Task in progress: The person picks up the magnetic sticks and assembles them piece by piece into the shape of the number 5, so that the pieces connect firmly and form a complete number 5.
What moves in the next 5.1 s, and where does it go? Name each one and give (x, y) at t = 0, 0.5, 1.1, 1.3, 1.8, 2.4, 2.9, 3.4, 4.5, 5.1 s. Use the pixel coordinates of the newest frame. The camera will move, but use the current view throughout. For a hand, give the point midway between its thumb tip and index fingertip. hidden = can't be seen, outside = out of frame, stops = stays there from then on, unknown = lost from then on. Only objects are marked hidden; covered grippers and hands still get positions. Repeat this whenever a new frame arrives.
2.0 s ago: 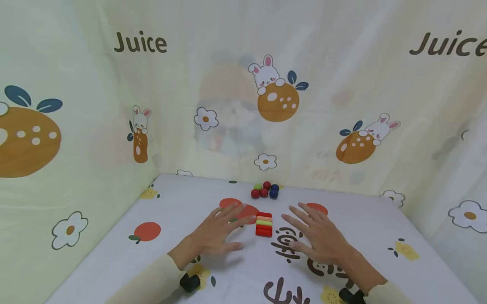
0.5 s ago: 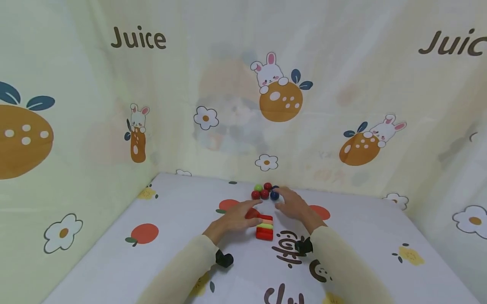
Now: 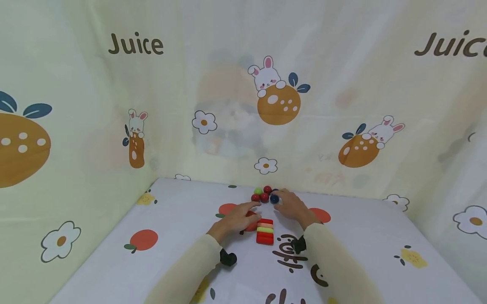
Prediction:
blue magnetic ball: (274, 198) (275, 199) (277, 201) (277, 201) (277, 201) (279, 203) (280, 208) (280, 222) (280, 251) (279, 252)
right hand: (280, 198) (279, 199) (283, 201) (283, 201) (282, 201) (283, 202) (283, 207) (284, 219) (282, 247) (283, 248)

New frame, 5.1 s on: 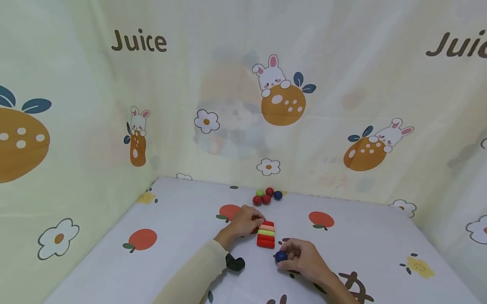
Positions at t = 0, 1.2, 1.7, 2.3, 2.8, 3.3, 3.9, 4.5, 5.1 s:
red magnetic stick: (267, 223) (261, 217) (265, 229) (267, 251) (270, 256) stops
left hand: (271, 217) (267, 213) (269, 223) (271, 244) (274, 248) (274, 250) (274, 246) (272, 218) (268, 201)

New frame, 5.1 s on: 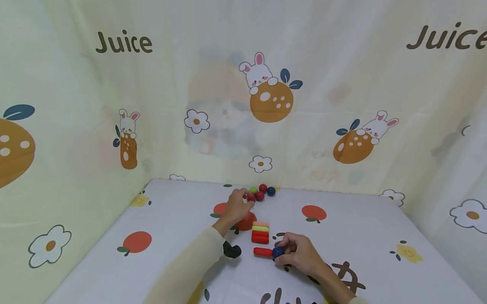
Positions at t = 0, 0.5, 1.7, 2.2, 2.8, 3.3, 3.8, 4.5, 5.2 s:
red magnetic ball: (250, 197) (250, 197) (251, 196) (250, 197) (247, 202) (247, 208) (246, 224) (247, 246) (248, 250)
left hand: (261, 198) (262, 196) (262, 195) (262, 198) (258, 198) (258, 202) (258, 215) (258, 240) (257, 242)

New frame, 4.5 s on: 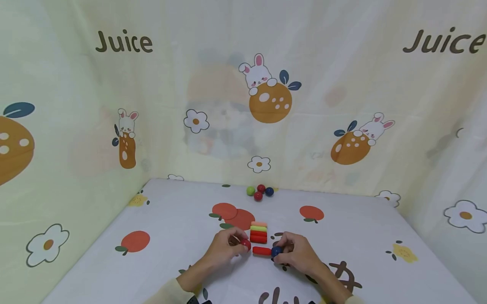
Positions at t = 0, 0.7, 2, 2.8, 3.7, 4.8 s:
red magnetic stick: (259, 240) (259, 240) (259, 240) (259, 240) (258, 239) (243, 234)
left hand: (256, 239) (256, 242) (261, 223) (265, 229) (264, 235) (246, 232)

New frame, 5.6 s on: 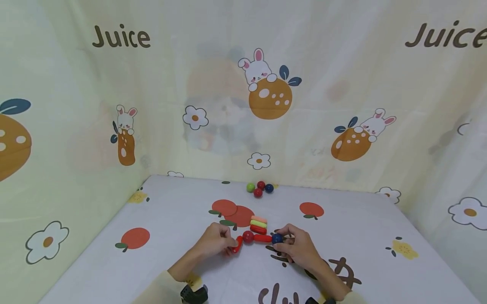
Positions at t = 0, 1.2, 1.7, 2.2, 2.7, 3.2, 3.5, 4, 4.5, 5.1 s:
red magnetic stick: (237, 245) (245, 252) stops
red magnetic ball: (258, 193) (258, 193) (258, 193) (258, 193) (258, 193) (258, 193) (259, 194) (256, 200) (248, 204) (240, 215)
left hand: (243, 240) (253, 241) (250, 227) (256, 214) (258, 204) (266, 194) (271, 197) (265, 205) (260, 208) (253, 216)

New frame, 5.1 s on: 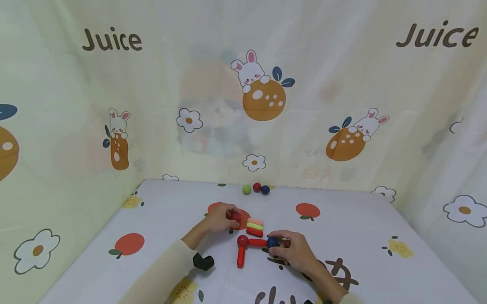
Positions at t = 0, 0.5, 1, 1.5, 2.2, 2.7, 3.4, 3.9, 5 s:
red magnetic ball: (236, 217) (231, 232) (231, 246) (235, 258) (238, 268) (240, 268) stops
left hand: (249, 218) (244, 229) (244, 244) (247, 255) (255, 268) (255, 266) (252, 268) (253, 267) (256, 225)

